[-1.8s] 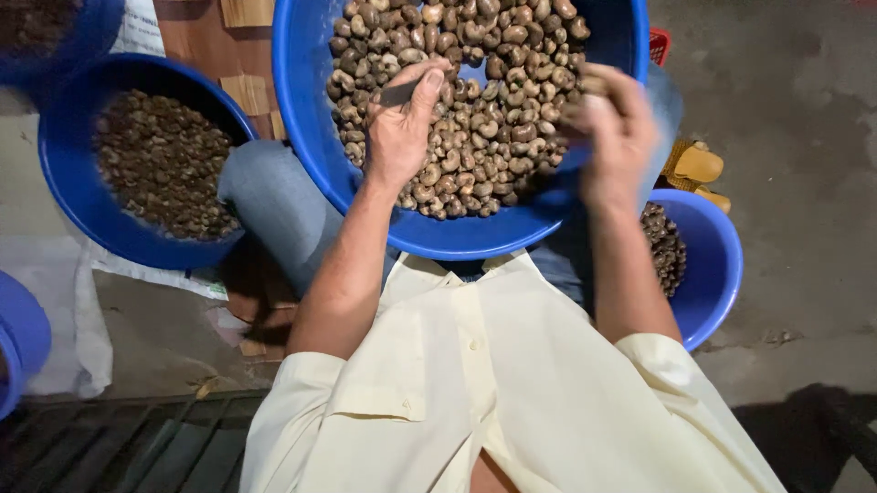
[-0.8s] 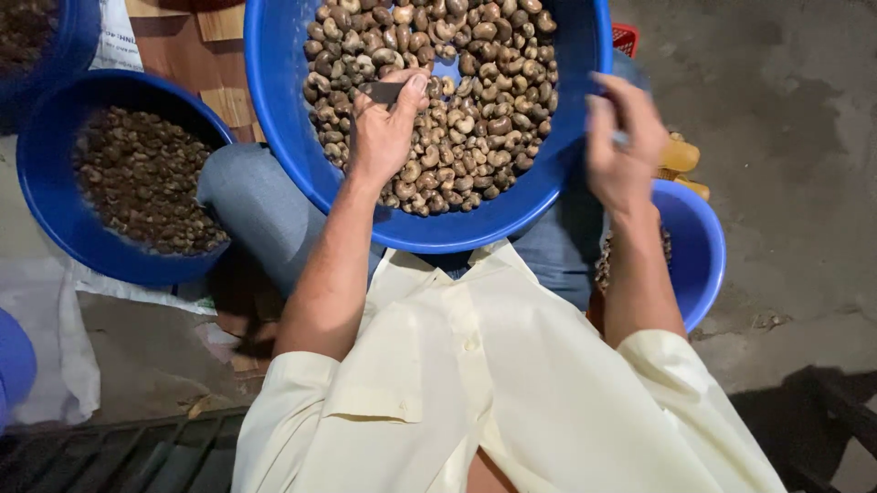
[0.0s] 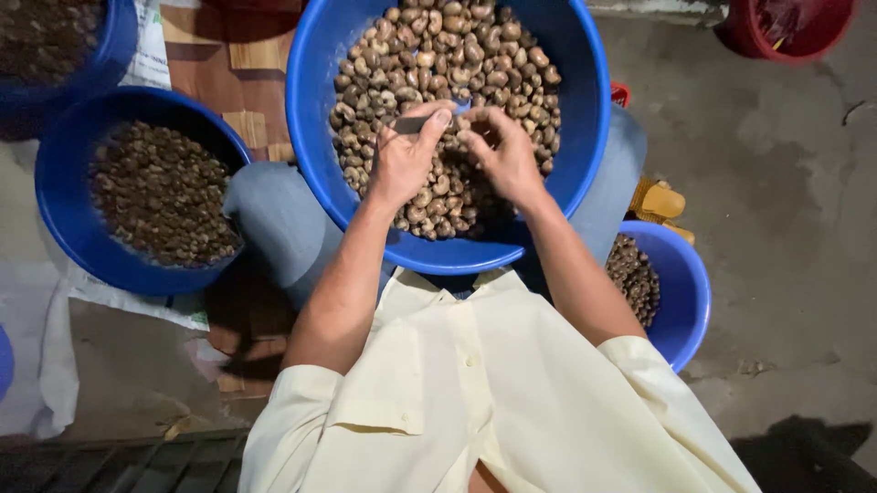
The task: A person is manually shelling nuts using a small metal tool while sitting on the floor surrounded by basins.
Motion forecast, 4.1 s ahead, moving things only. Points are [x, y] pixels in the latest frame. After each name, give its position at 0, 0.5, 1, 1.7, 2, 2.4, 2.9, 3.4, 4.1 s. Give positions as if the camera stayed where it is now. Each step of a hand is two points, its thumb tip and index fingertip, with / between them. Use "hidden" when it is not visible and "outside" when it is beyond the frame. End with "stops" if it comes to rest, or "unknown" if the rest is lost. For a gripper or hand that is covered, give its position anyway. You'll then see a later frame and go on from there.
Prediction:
brown cashew nut: [462, 125] [466, 128] [471, 125] [470, 128] [471, 129] [477, 123] [611, 151] hidden hidden
left hand: [446, 116]/[455, 110] [458, 122]/[467, 117] [455, 124]/[465, 119] [458, 126]/[469, 119] [459, 125]/[471, 118] [460, 124]/[473, 115] [442, 109]/[454, 104] [443, 114]/[449, 107] [435, 114]/[442, 105]
right hand: [465, 137]/[465, 119] [464, 133]/[474, 118] [465, 136]/[480, 106] [465, 139]/[469, 118] [465, 139]/[467, 126] [477, 134]/[476, 125] [610, 151]/[624, 140] [647, 248]/[653, 246] [483, 130]/[488, 108]

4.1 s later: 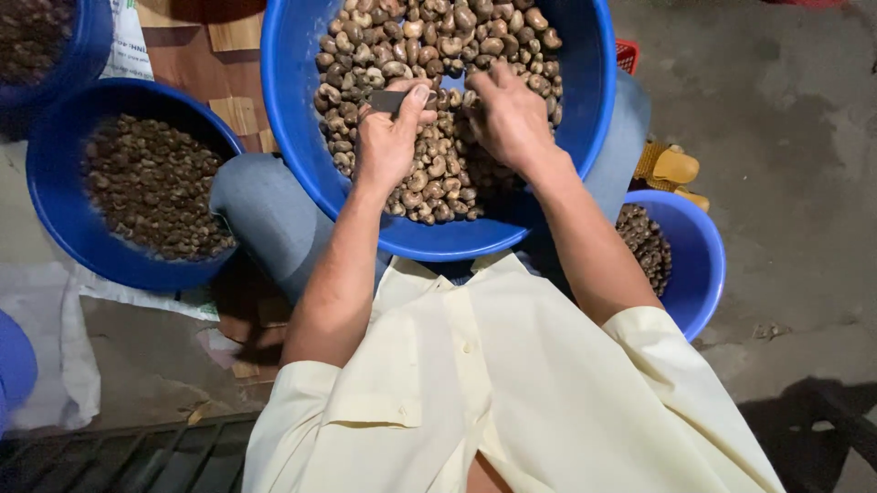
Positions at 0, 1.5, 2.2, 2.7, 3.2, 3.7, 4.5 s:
brown cashew nut: [471, 99] [456, 91] [457, 99] [461, 94] [466, 95] [551, 78] hidden
left hand: [419, 94]/[426, 84] [438, 100]/[445, 82] [440, 101]/[447, 88] [439, 99]/[447, 82] [447, 103]/[454, 84] [420, 93]/[432, 76] [424, 96]/[432, 84]
right hand: [473, 107]/[478, 83] [462, 108]/[453, 79] [453, 115]/[453, 84] [458, 111]/[455, 80] [469, 98]/[450, 82] [544, 89]/[550, 62] [659, 203]/[669, 193]

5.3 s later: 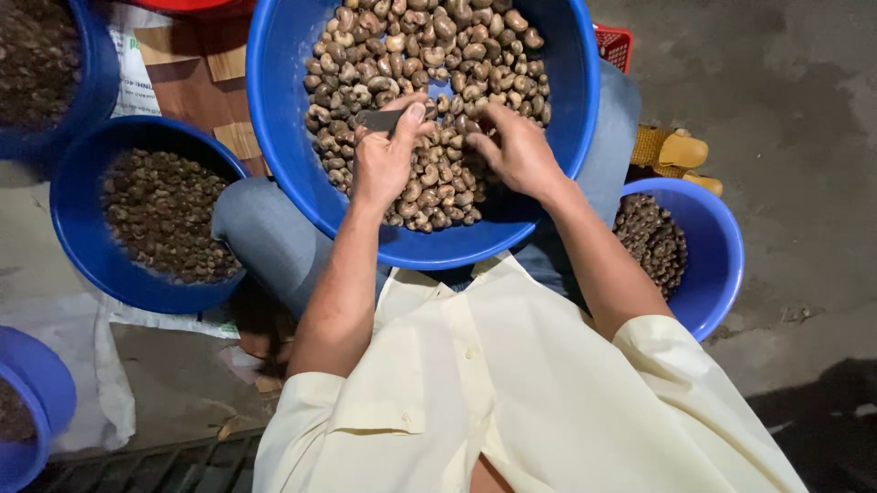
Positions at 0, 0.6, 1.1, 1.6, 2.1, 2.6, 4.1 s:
brown cashew nut: [470, 126] [434, 108] [438, 100] [438, 95] [433, 106] [432, 109] [449, 96]
right hand: [475, 141]/[475, 118] [436, 120]/[433, 84] [444, 111]/[432, 86] [445, 114]/[432, 83] [439, 127]/[435, 86] [437, 129]/[436, 88] [467, 94]/[442, 109]

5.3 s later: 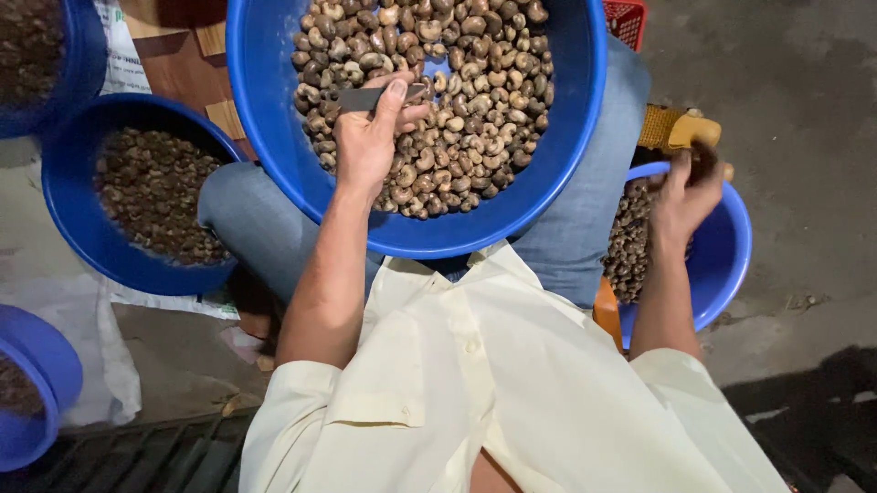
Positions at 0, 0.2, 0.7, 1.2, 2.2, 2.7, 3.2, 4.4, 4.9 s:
small flat metal knife: [367, 99] [368, 98] [369, 96] [370, 102] [371, 111] [366, 105] [373, 109] [381, 100] [386, 104]
brown cashew nut: hidden hidden hidden [433, 93] [435, 92] [432, 87] [446, 81] hidden hidden
left hand: [400, 88]/[407, 75] [404, 92]/[408, 74] [401, 95]/[410, 76] [409, 97]/[421, 81] [413, 101]/[419, 77] [408, 95]/[416, 76] [415, 100]/[421, 78] stops
right hand: [682, 156]/[695, 141] [575, 95]/[578, 70] [445, 135]/[463, 118] [431, 107]/[435, 82] [430, 109]/[443, 80] [429, 110]/[445, 86] [457, 87]/[450, 83] [515, 105]/[516, 76] [463, 118]/[464, 95]

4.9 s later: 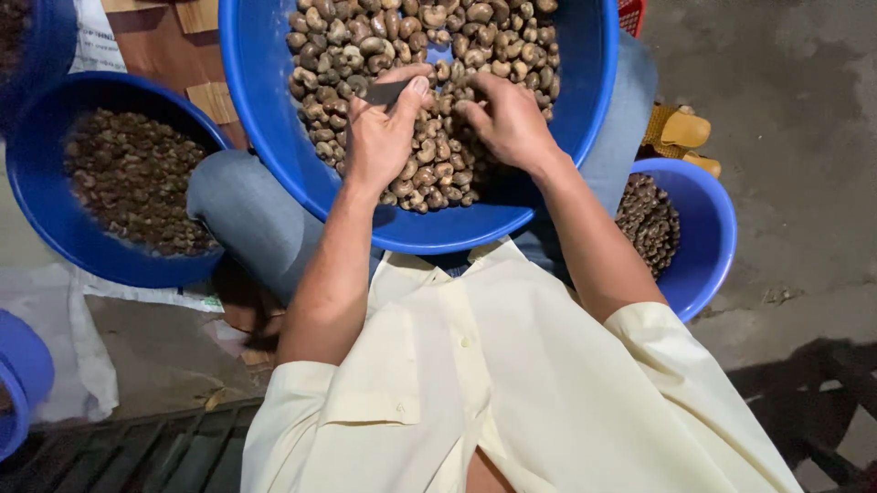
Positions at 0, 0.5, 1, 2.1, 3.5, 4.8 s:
small flat metal knife: [389, 92] [394, 104] [386, 97] [394, 101] [363, 86] [391, 102]
brown cashew nut: [463, 96] [454, 90] [453, 85] [469, 74] hidden hidden
left hand: [418, 88]/[426, 66] [437, 99]/[448, 85] [430, 93]/[438, 71] [441, 97]/[452, 80] [401, 74]/[408, 61] [436, 99]/[447, 83]
right hand: [467, 109]/[467, 85] [452, 100]/[451, 82] [453, 102]/[462, 80] [467, 101]/[470, 95] [474, 101]/[482, 63] [453, 102]/[449, 72]

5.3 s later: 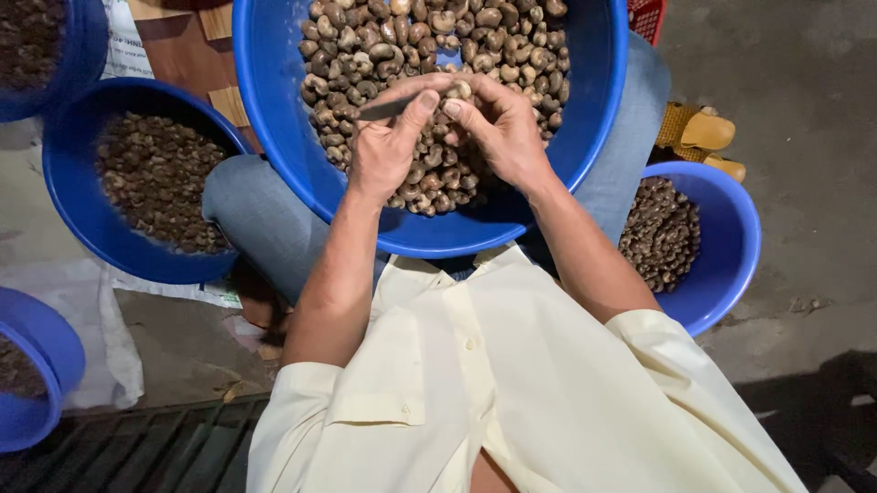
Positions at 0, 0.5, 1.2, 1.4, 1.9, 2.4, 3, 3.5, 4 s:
small flat metal knife: [389, 108] [389, 109] [379, 103] [389, 107] [391, 110] [367, 93] [360, 88] [337, 100] [347, 94]
brown cashew nut: [458, 92] [460, 81] [455, 80] [458, 88] [457, 97] [698, 135] hidden hidden hidden
left hand: [433, 100]/[444, 81] [433, 101]/[442, 81] [421, 94]/[432, 74] [433, 101]/[442, 83] [436, 103]/[445, 84] [402, 79]/[412, 64] [390, 78]/[403, 65] [363, 86]/[372, 69] [375, 92]/[383, 72]
right hand: [450, 109]/[443, 81] [473, 83]/[449, 67] [467, 91]/[458, 62] [453, 107]/[459, 60] [453, 114]/[454, 81] [679, 140]/[704, 119] [676, 188]/[675, 173] [522, 478]/[503, 490] outside

